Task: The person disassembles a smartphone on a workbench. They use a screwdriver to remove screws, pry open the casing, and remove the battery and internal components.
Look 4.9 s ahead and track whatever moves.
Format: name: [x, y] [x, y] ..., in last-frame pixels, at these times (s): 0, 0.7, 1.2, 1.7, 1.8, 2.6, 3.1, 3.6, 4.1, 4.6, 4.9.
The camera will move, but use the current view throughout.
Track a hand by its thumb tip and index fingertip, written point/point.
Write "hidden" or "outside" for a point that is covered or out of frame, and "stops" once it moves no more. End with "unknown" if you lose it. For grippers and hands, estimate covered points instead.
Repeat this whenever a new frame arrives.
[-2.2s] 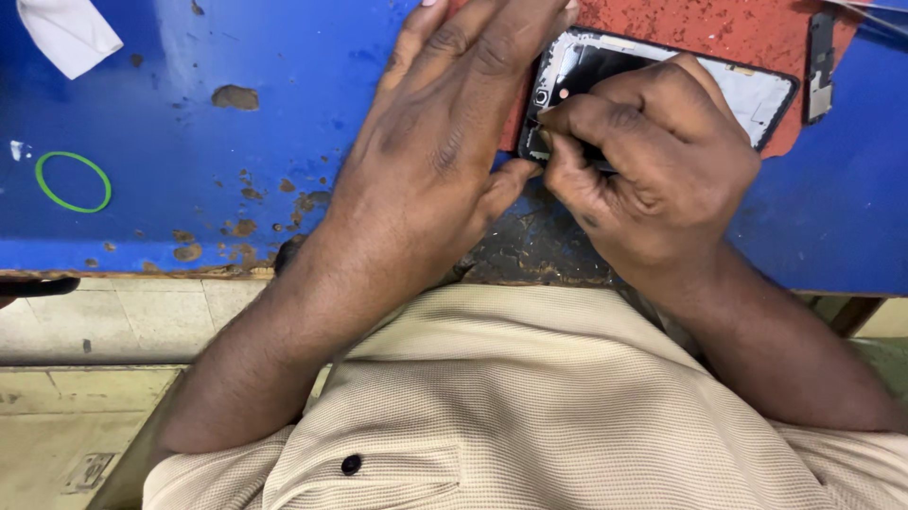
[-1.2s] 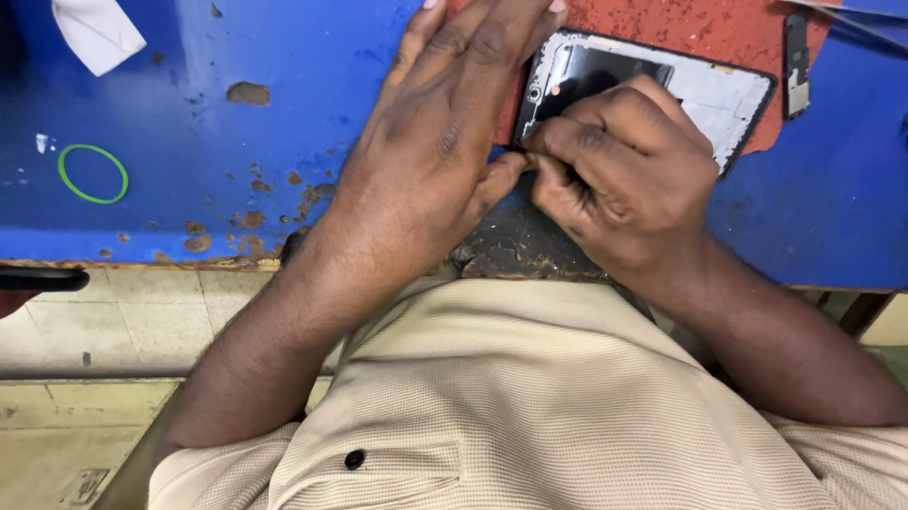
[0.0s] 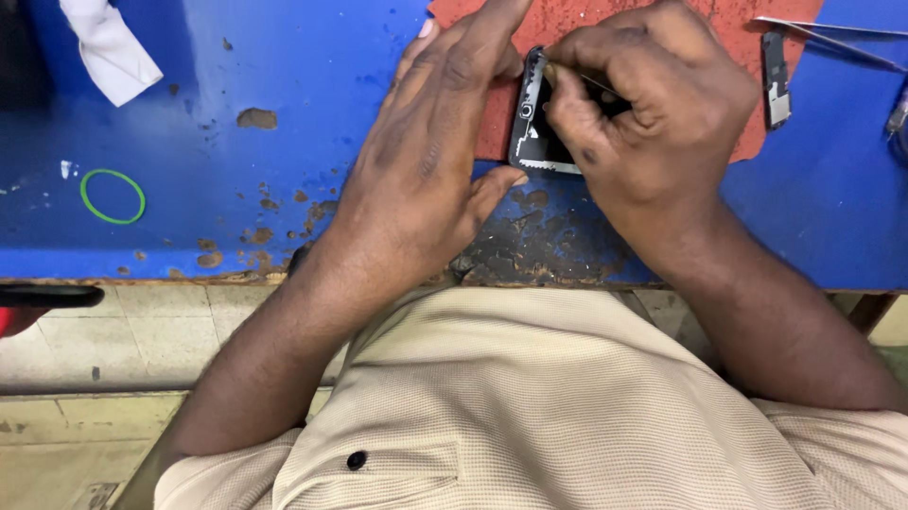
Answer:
right hand: [577, 81]/[568, 64] [576, 93]/[565, 68] [572, 95]/[565, 76] [565, 108]/[563, 90] [563, 120]/[563, 103] [546, 132]/[552, 115] [537, 141]/[548, 131] [555, 119]/[557, 108] [550, 124]/[552, 111] [545, 135]/[548, 122] [546, 139]/[547, 125]

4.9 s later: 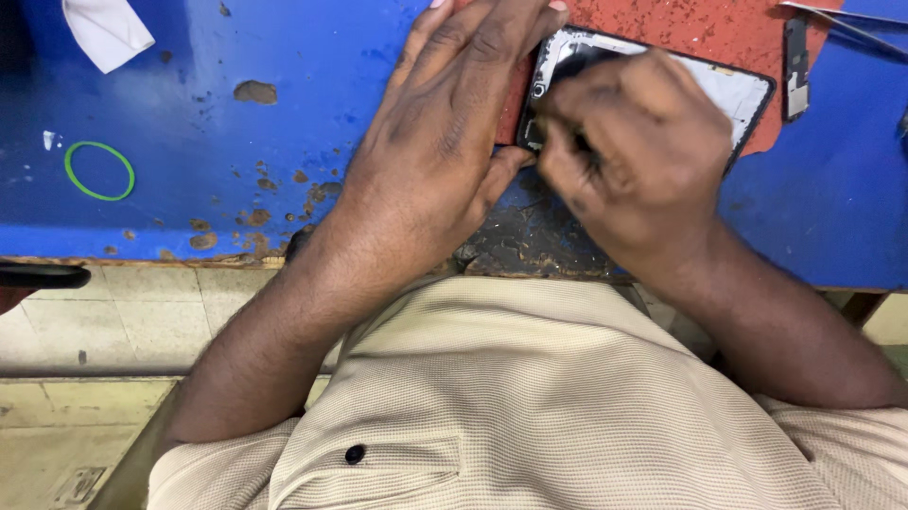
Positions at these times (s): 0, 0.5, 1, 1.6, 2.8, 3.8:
black and silver smartphone frame: [643, 109] [644, 109] [645, 110] [645, 103] [552, 129] [547, 131]
small thin metal blade: hidden hidden hidden [833, 17] [662, 0] hidden
left hand: [528, 157]/outside [529, 158]/outside [531, 156]/outside [560, 174]/outside outside outside
right hand: [558, 125]/[560, 109] [551, 136]/[556, 122] [538, 141]/[547, 123] [850, 49]/[860, 38] outside [620, 52]/[629, 28]

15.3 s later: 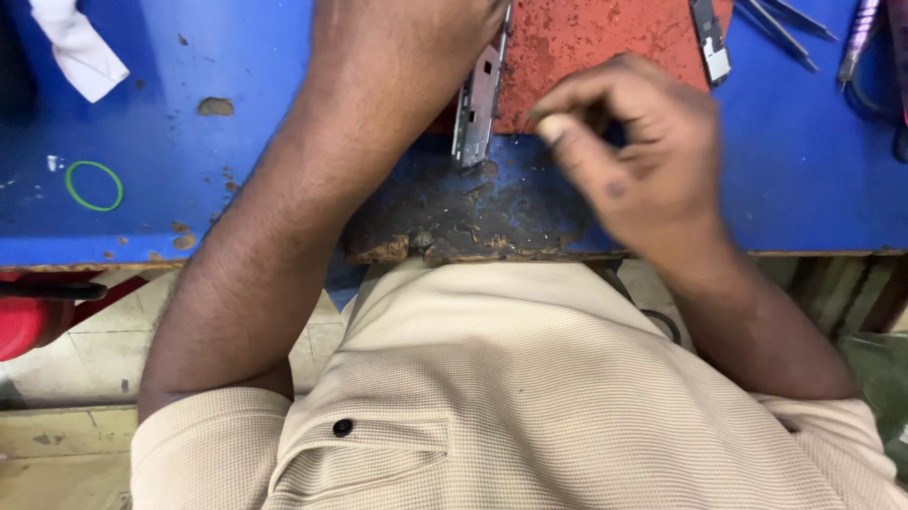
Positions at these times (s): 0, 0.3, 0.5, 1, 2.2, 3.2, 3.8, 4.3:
black and silver smartphone frame: hidden hidden [438, 33] [452, 97] [470, 80] [457, 94] stops
small thin metal blade: hidden [611, 87] [648, 87] [600, 92] [578, 26] [561, 84] stops
right hand: [555, 129]/[551, 114] [625, 93]/[634, 73] [652, 89]/[658, 85] [631, 116]/[620, 93] [588, 55]/[570, 36] [597, 116]/[575, 94] [610, 113]/[584, 97] [589, 106]/[588, 85]

